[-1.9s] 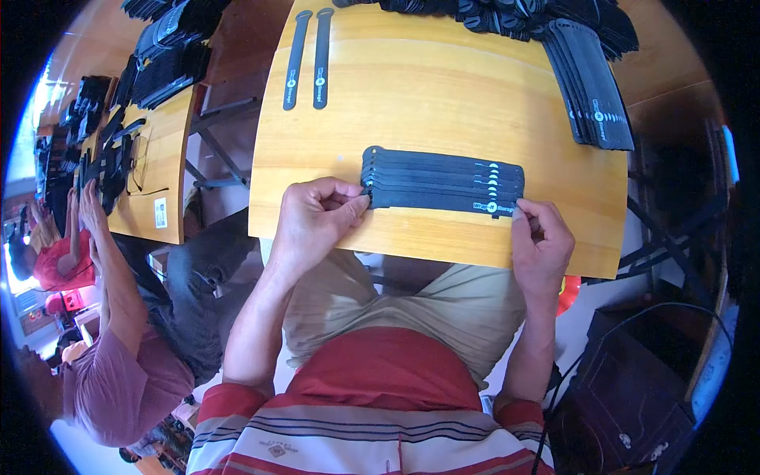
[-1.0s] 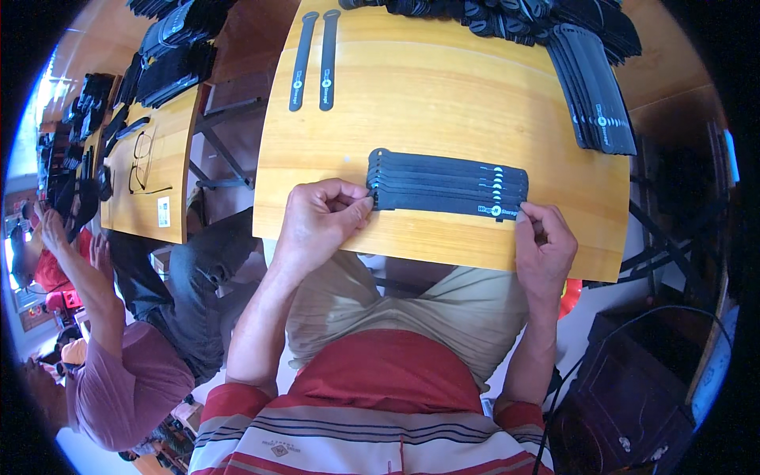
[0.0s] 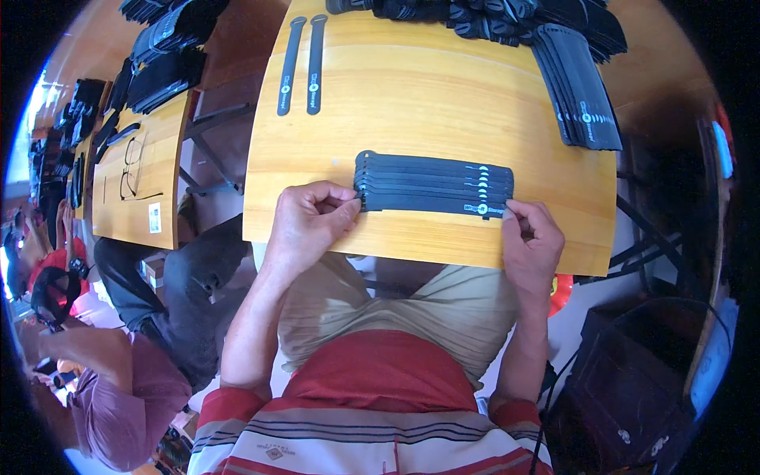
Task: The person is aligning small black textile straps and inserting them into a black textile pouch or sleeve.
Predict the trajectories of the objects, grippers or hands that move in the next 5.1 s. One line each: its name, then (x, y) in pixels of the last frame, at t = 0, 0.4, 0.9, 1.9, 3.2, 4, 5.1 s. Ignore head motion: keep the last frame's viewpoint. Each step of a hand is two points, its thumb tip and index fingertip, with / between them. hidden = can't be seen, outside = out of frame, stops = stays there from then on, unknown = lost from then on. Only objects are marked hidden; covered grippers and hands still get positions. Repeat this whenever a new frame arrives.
left hand: (355, 204)/(356, 202) (353, 204)/(352, 201) (352, 202)/(354, 202) (353, 199)/(352, 198) (422, 248)/(417, 193) (425, 243)/(421, 192) (328, 276)/(309, 252)
right hand: (510, 215)/(510, 205) (507, 214)/(508, 206) (507, 216)/(508, 206) (507, 212)/(508, 206) (437, 233)/(446, 205) (440, 237)/(461, 205) (315, 143)/(322, 104)

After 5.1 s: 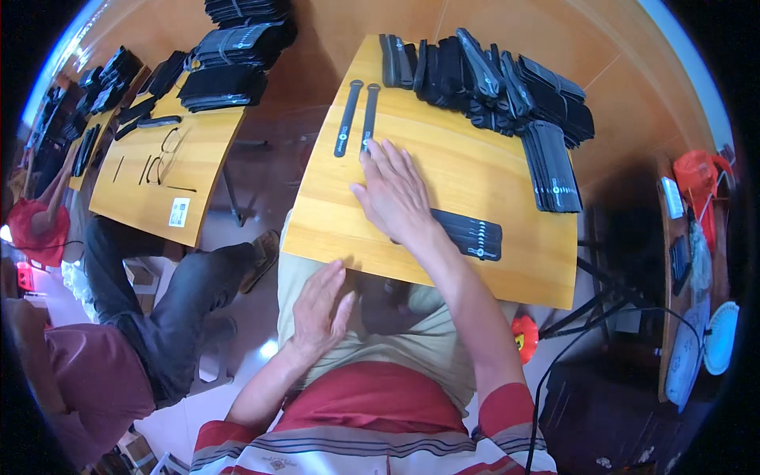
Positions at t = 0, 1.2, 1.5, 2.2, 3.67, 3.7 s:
black strap with logo: (369, 118) (364, 300) (410, 282) (441, 254) stops
left hand: (349, 297)/(343, 270) (330, 276)/(340, 277) (355, 260)/(355, 254) (383, 244)/(381, 248) stops
right hand: (358, 186)/(368, 157) (411, 349)/(413, 340) (465, 310)/(472, 298) (498, 270)/(498, 258) (494, 262)/(496, 254) (495, 262)/(497, 255)

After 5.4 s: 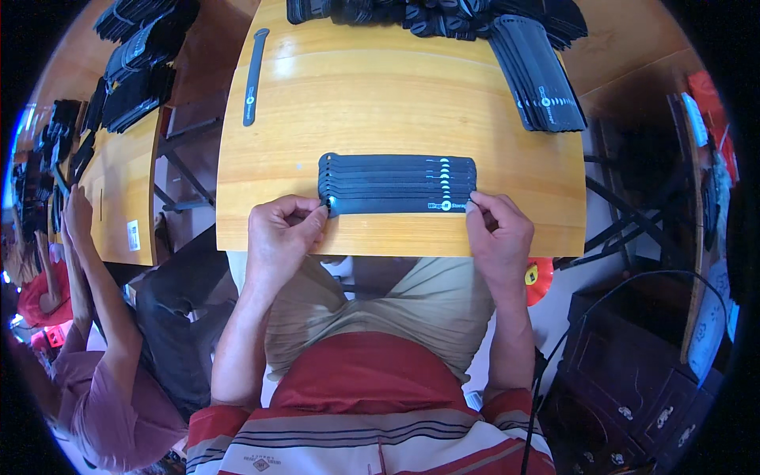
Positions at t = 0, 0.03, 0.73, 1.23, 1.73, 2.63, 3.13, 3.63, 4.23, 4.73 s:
black strap with logo: (253, 77) (253, 77) (253, 77) (253, 77) (253, 77) (253, 77) (253, 77) (253, 77) (253, 77) (253, 113)
left hand: (322, 209)/(323, 213) (322, 209)/(323, 212) (323, 209)/(319, 210) (324, 209)/(319, 199) (368, 244)/(363, 209) (377, 258)/(376, 208) (363, 251)/(361, 205) (341, 216)/(344, 193) (305, 195)/(290, 161) (291, 189)/(259, 154)
right hand: (473, 206)/(474, 195) (473, 206)/(474, 195) (474, 204)/(474, 196) (473, 203)/(473, 193) (426, 224)/(437, 200) (405, 241)/(414, 211) (456, 232)/(467, 207) (460, 232)/(469, 207) stops

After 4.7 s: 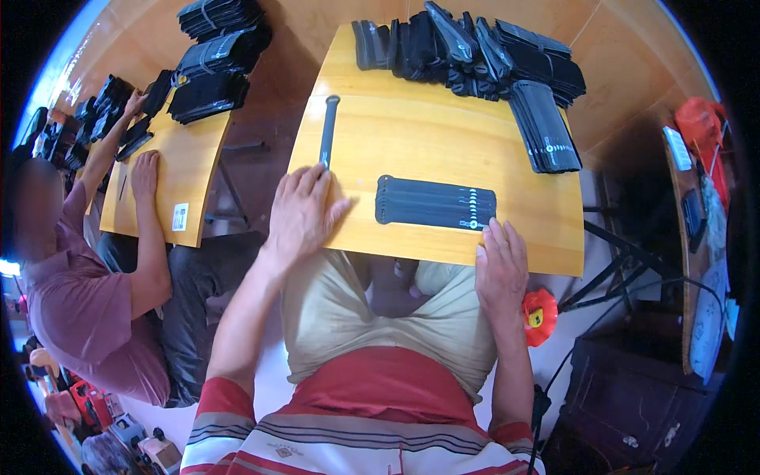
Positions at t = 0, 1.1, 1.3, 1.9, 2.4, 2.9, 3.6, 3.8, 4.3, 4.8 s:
black strap with logo: (327, 133) (343, 290) (358, 289) (425, 255) (435, 233) (437, 227) stops
left hand: (348, 200)/(324, 168) (333, 281)/(342, 274) (337, 276)/(344, 270) (363, 244)/(366, 235) (372, 227)/(370, 224) stops
right hand: (482, 251)/(488, 230) (376, 319)/(369, 311) (411, 317)/(402, 303) (485, 277)/(484, 264) (496, 248)/(495, 240) (496, 236)/(497, 230) stops

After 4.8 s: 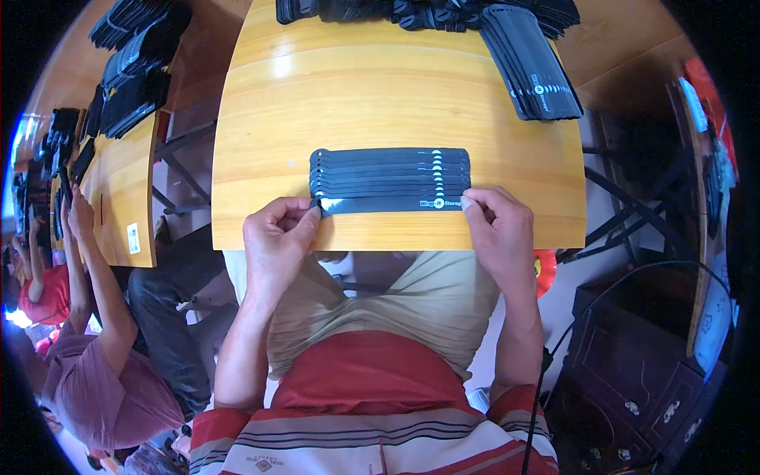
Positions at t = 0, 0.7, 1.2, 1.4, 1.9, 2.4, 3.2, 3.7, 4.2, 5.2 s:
left hand: (314, 210)/(314, 209) (314, 210)/(312, 208) (315, 210)/(312, 209) (316, 211)/(312, 209) (316, 212)/(309, 210) (318, 215)/(311, 208) (400, 257)/(385, 212) (387, 248)/(385, 211) (370, 245)/(380, 206) (357, 246)/(346, 194)
right hand: (469, 201)/(469, 197) (468, 198)/(469, 196) (468, 199)/(467, 196) (468, 199)/(468, 197) (467, 198)/(469, 197) (468, 197)/(472, 195) (470, 195)/(474, 190) (471, 198)/(474, 189) (385, 248)/(399, 212) (432, 231)/(450, 203)

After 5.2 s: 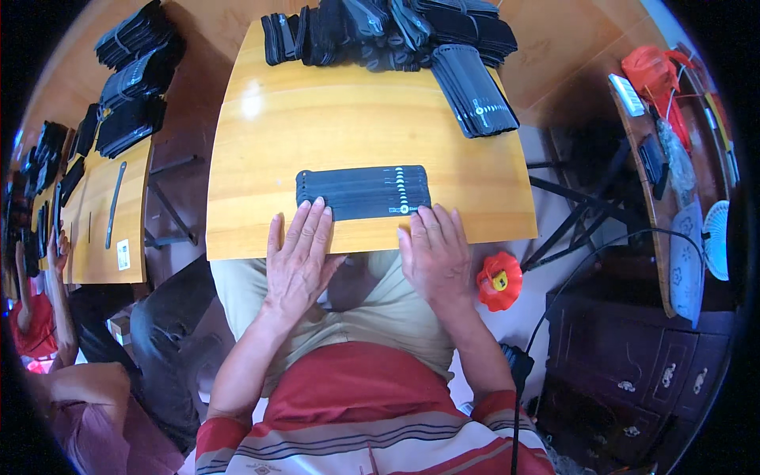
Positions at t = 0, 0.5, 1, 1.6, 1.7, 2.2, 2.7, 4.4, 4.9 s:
sheet of overlapping black straps: (362, 192) (362, 192) (362, 192) (362, 192) (362, 192) (352, 194) (358, 194) (436, 87) (377, 218)
left hand: (336, 257)/(325, 209) (320, 263)/(307, 210) (344, 245)/(327, 195) (338, 215)/(334, 170) (333, 215)/(326, 170) (326, 194)/(316, 166) (312, 181)/(297, 174) (282, 187)/(288, 191) (347, 204)/(357, 205)

